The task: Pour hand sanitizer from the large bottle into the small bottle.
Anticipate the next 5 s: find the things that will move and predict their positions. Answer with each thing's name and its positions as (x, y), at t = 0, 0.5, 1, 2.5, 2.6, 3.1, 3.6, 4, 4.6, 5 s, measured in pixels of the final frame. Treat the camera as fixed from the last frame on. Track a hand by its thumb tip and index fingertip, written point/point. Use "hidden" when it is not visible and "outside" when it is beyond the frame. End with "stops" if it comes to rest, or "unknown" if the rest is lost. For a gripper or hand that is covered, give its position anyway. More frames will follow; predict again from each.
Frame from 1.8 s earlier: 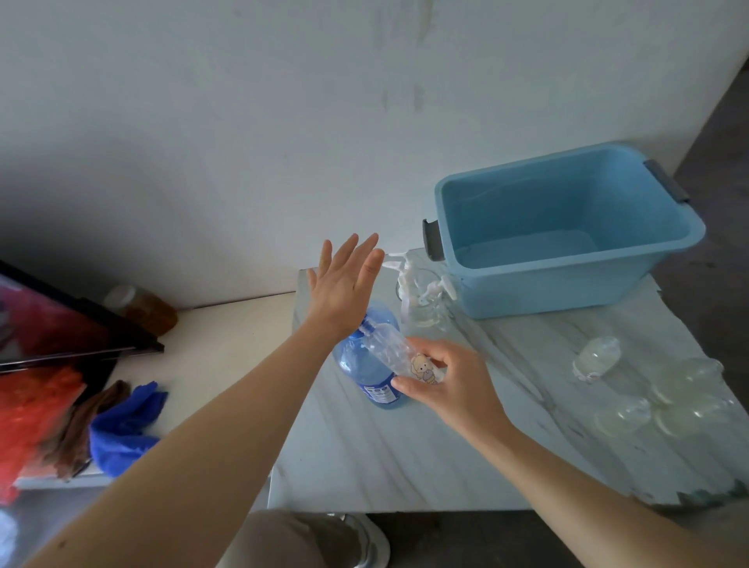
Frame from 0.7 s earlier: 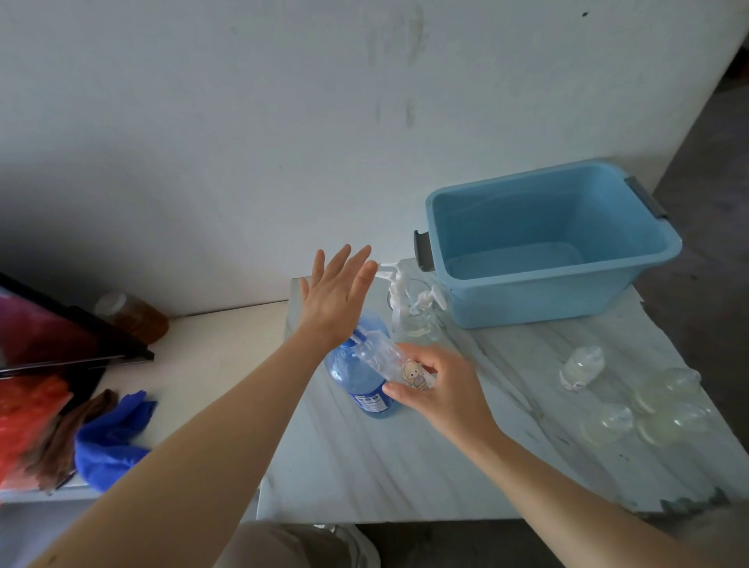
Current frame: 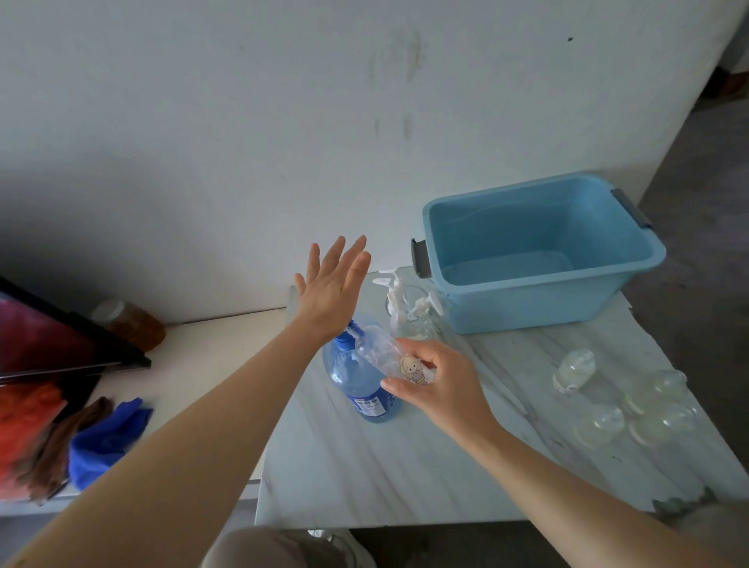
left hand: (362, 256)/(362, 235) (369, 269)/(368, 251) (365, 257)/(364, 240) (370, 268)/(371, 253) (369, 270)/(371, 256) (362, 254)/(363, 238) (369, 264)/(370, 255) (363, 263)/(365, 252) (362, 257)/(366, 247) (364, 262)/(364, 254)

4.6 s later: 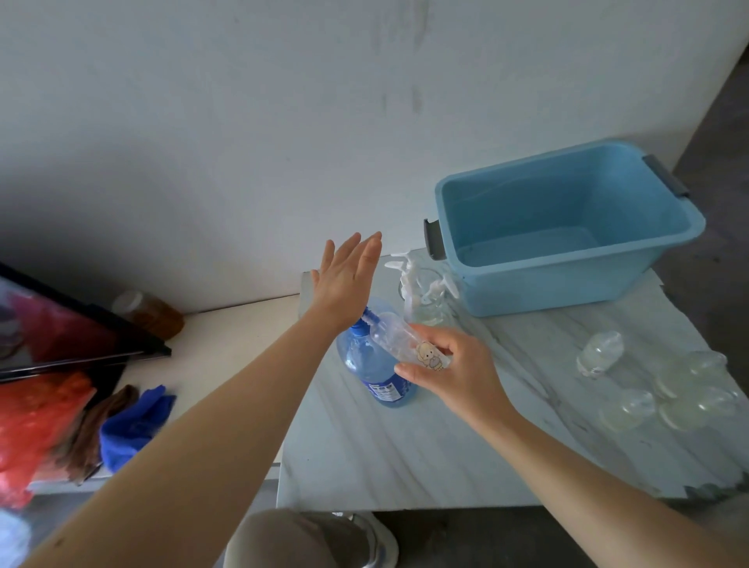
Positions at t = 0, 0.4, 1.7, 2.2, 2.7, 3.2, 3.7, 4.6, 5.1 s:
left hand: (371, 241)/(376, 230) (374, 246)/(374, 237) (372, 247)/(369, 229) (371, 237)/(369, 218) (376, 250)/(371, 231) (374, 237)/(372, 215) (378, 251)/(374, 234) (385, 246)/(380, 225) (375, 248)/(372, 233)

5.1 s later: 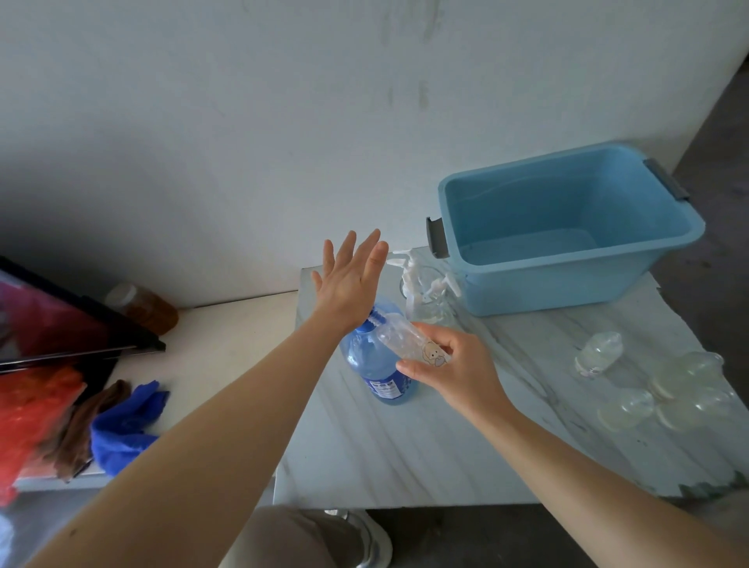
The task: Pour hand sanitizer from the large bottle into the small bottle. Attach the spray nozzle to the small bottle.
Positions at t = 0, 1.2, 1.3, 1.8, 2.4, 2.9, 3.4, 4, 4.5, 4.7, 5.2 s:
large blue sanitizer pump bottle: (378, 361) (378, 361) (378, 361) (378, 361) (378, 361) (378, 361) (378, 361) (378, 361) (378, 361) (378, 361) (378, 343)
small clear bottle with cartoon print: (412, 342) (410, 342) (410, 339) (413, 338) (412, 340) (410, 339) (411, 344) (417, 353) (464, 361) (476, 371) (464, 382)
left hand: (381, 243)/(376, 229) (380, 242)/(375, 227) (375, 234)/(372, 216) (382, 238)/(379, 224) (376, 236)/(373, 222) (379, 230)/(374, 219) (380, 236)/(372, 225) (347, 226)/(353, 219) (322, 304)/(323, 271) (354, 347)/(322, 314) (404, 341)/(345, 317)
right hand: (399, 364)/(398, 328) (397, 365)/(397, 333) (396, 362)/(397, 330) (400, 362)/(399, 329) (399, 365)/(399, 335) (398, 364)/(396, 331) (399, 369)/(397, 336) (406, 383)/(404, 344) (454, 394)/(455, 348) (460, 400)/(472, 353) (448, 407)/(464, 373)

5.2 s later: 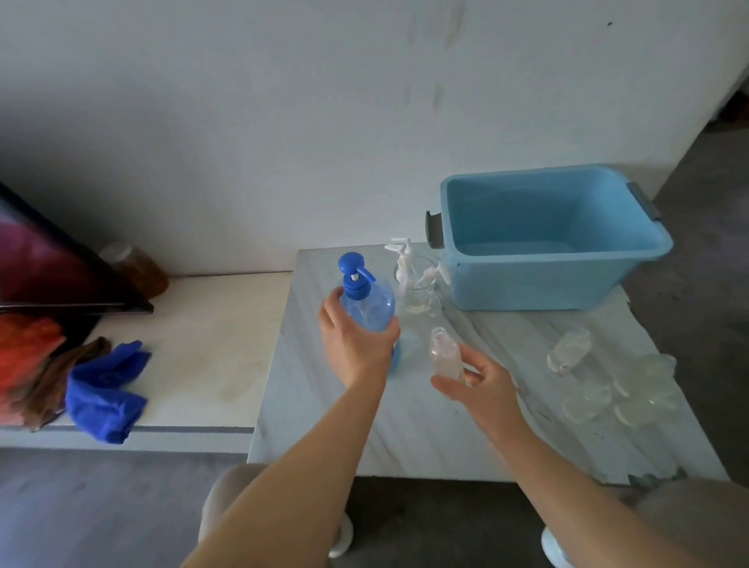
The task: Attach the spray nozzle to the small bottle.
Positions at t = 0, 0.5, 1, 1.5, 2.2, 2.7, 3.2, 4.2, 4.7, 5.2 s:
large blue sanitizer pump bottle: (370, 314) (335, 296) stops
small clear bottle with cartoon print: (446, 355) (440, 342) (468, 335) (476, 334) (474, 337) (477, 347) (470, 354) (455, 354) stops
white pump nozzle with tube: (405, 275) (405, 275) (405, 275) (409, 286) (398, 269) (386, 279) (404, 291) (441, 303) (450, 306) (447, 315)
left hand: (395, 315)/(342, 287) (359, 303)/(308, 262) (410, 295)/(394, 282) (415, 286)/(404, 281) (401, 274)/(394, 266) (391, 279)/(384, 279) (412, 297)/(404, 290) (455, 331)/(413, 275) (459, 325)/(447, 315) (467, 330)/(451, 299)
right hand: (428, 377)/(446, 346) (425, 364)/(436, 335) (453, 358)/(464, 329) (463, 356)/(474, 329) (458, 355)/(470, 334) (460, 367)/(473, 345) (453, 373)/(467, 346) (434, 378)/(447, 350) (431, 369)/(450, 342) (432, 369)/(453, 347)

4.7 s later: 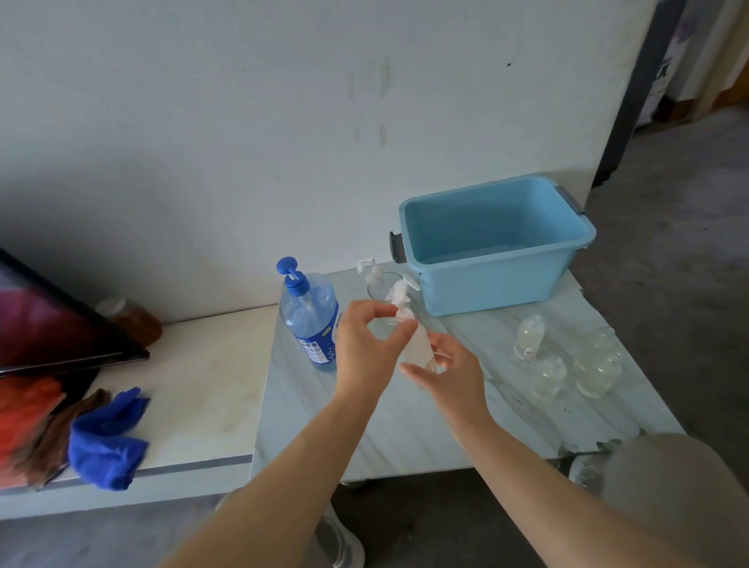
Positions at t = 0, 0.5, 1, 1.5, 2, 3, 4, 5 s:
small clear bottle with cartoon print: (417, 344) (414, 347) (404, 346) (415, 346) (437, 341) (458, 328) (475, 317) (473, 318)
small clear bottle with printed label: (529, 337) (529, 337) (529, 337) (529, 337) (529, 337) (529, 337) (528, 336) (514, 333)
white pump nozzle with tube: (403, 303) (401, 311) (388, 308) (405, 306) (427, 304) (443, 295) (477, 301) (476, 300)
left hand: (412, 318)/(400, 310) (417, 320)/(402, 297) (406, 315)/(390, 311) (418, 322)/(416, 318) (439, 317)/(425, 305) (449, 308)/(446, 301) (477, 310)/(470, 302) (397, 288)/(390, 288)
right hand: (398, 361)/(412, 336) (399, 362)/(415, 340) (388, 364)/(403, 337) (399, 359)/(414, 336) (419, 351)/(436, 330) (440, 346)/(448, 320) (526, 342)/(520, 307) (506, 344)/(518, 323)

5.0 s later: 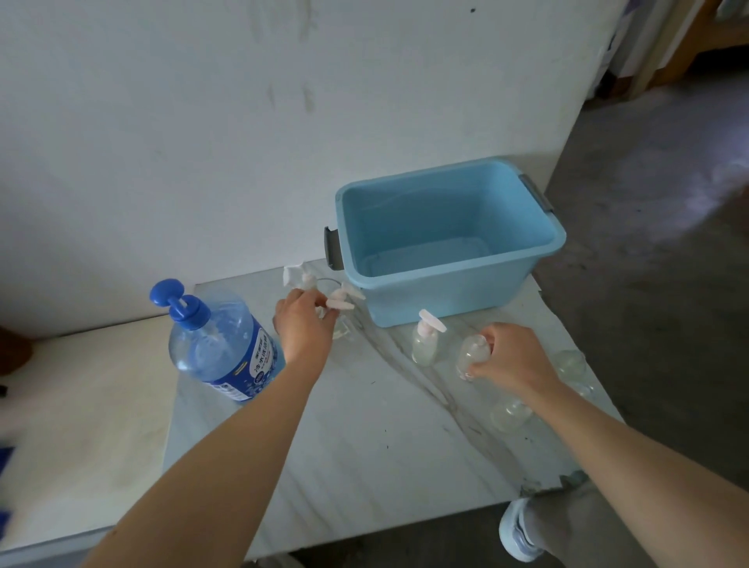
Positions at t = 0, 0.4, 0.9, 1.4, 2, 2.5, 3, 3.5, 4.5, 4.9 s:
small clear bottle with printed label: (473, 356) (489, 350) (465, 354) (420, 360) (367, 391) (352, 412) (354, 409) (351, 407) (380, 406) (397, 407)
white pump nozzle with tube: (336, 303) (331, 291) (300, 286) (259, 252) (263, 315) (331, 358) (333, 354) (323, 343) (359, 346) (374, 339)
left hand: (334, 303)/(326, 302) (327, 291)/(321, 285) (299, 287)/(295, 290) (249, 244)/(243, 246) (259, 309)/(256, 312) (332, 353)/(331, 356) (355, 364)/(321, 352) (348, 350)/(330, 329) (378, 351)/(356, 336) (390, 354)/(384, 341)
right hand: (465, 373)/(478, 344) (479, 365)/(491, 334) (451, 368)/(463, 331) (407, 361)/(411, 333) (362, 399)/(352, 356) (341, 413)/(351, 366) (333, 409)/(351, 361) (325, 398)/(346, 353) (352, 396)/(373, 356) (362, 397)/(382, 355)

